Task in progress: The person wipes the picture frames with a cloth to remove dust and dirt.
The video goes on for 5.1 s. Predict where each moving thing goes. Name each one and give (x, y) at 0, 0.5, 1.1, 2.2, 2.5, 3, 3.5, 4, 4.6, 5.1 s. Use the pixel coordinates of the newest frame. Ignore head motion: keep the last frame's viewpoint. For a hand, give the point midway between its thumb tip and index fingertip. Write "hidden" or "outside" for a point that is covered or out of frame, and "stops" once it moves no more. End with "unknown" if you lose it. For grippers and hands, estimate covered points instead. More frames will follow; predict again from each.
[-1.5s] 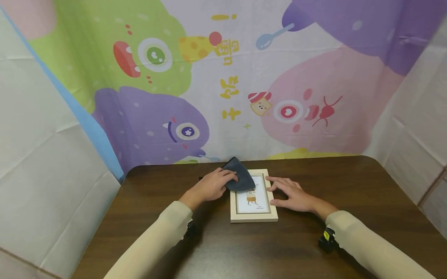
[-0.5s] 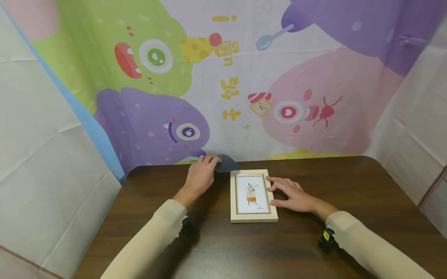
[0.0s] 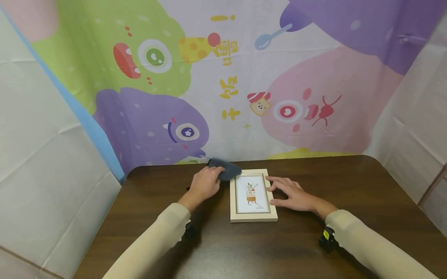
dark blue-gray cloth: (223, 170) (224, 171) (224, 174) (223, 202) (224, 211) (225, 207) (225, 192) (225, 176) (225, 172) (223, 177)
left hand: (219, 172) (223, 176) (222, 178) (218, 208) (218, 217) (219, 212) (219, 197) (221, 180) (221, 177) (221, 183)

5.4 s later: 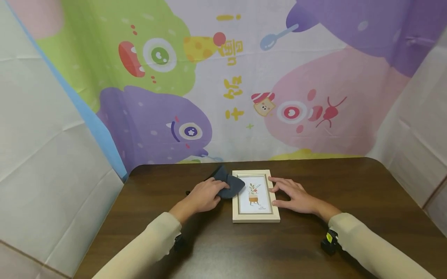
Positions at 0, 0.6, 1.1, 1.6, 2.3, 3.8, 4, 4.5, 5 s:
dark blue-gray cloth: (226, 184) (224, 198) (226, 202) (227, 199) (226, 182) (232, 196) (234, 204) (236, 211) (246, 211)
left hand: (223, 189) (221, 205) (221, 209) (223, 205) (223, 185) (225, 196) (227, 206) (232, 218) (247, 220)

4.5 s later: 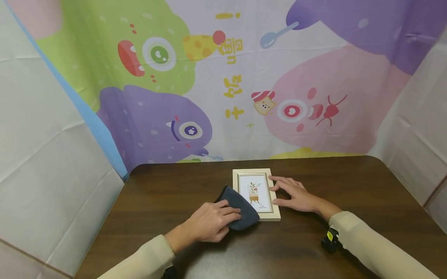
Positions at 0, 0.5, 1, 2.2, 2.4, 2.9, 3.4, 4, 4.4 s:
dark blue-gray cloth: (237, 210) (247, 210) (260, 213) (253, 212) (246, 212) (242, 213) (252, 213) (265, 214) (264, 215)
left hand: (232, 217) (248, 219) (263, 221) (255, 219) (246, 218) (243, 220) (255, 220) (271, 223) (269, 224)

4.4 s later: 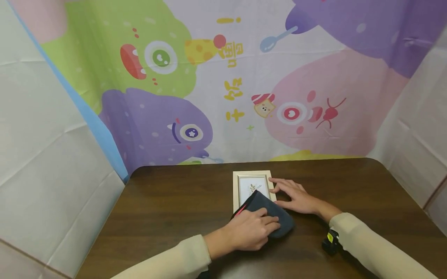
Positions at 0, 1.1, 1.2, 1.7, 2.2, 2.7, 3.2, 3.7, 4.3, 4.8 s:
dark blue-gray cloth: (265, 216) (243, 227) (243, 228) (243, 234) (242, 235) (251, 235) (263, 236) (269, 236) (263, 236) (249, 236)
left hand: (270, 226) (246, 232) (246, 234) (244, 228) (240, 218) (249, 215) (262, 215) (264, 217) (256, 218) (243, 218)

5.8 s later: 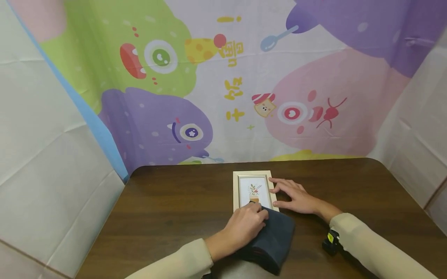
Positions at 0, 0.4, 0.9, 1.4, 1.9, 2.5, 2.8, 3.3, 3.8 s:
dark blue-gray cloth: (265, 236) (271, 237) (265, 237) (250, 237) (245, 237) (245, 238) (245, 238) (241, 235) (227, 228)
left hand: (261, 216) (265, 216) (260, 216) (245, 217) (240, 216) (240, 216) (240, 216) (234, 213) (220, 206)

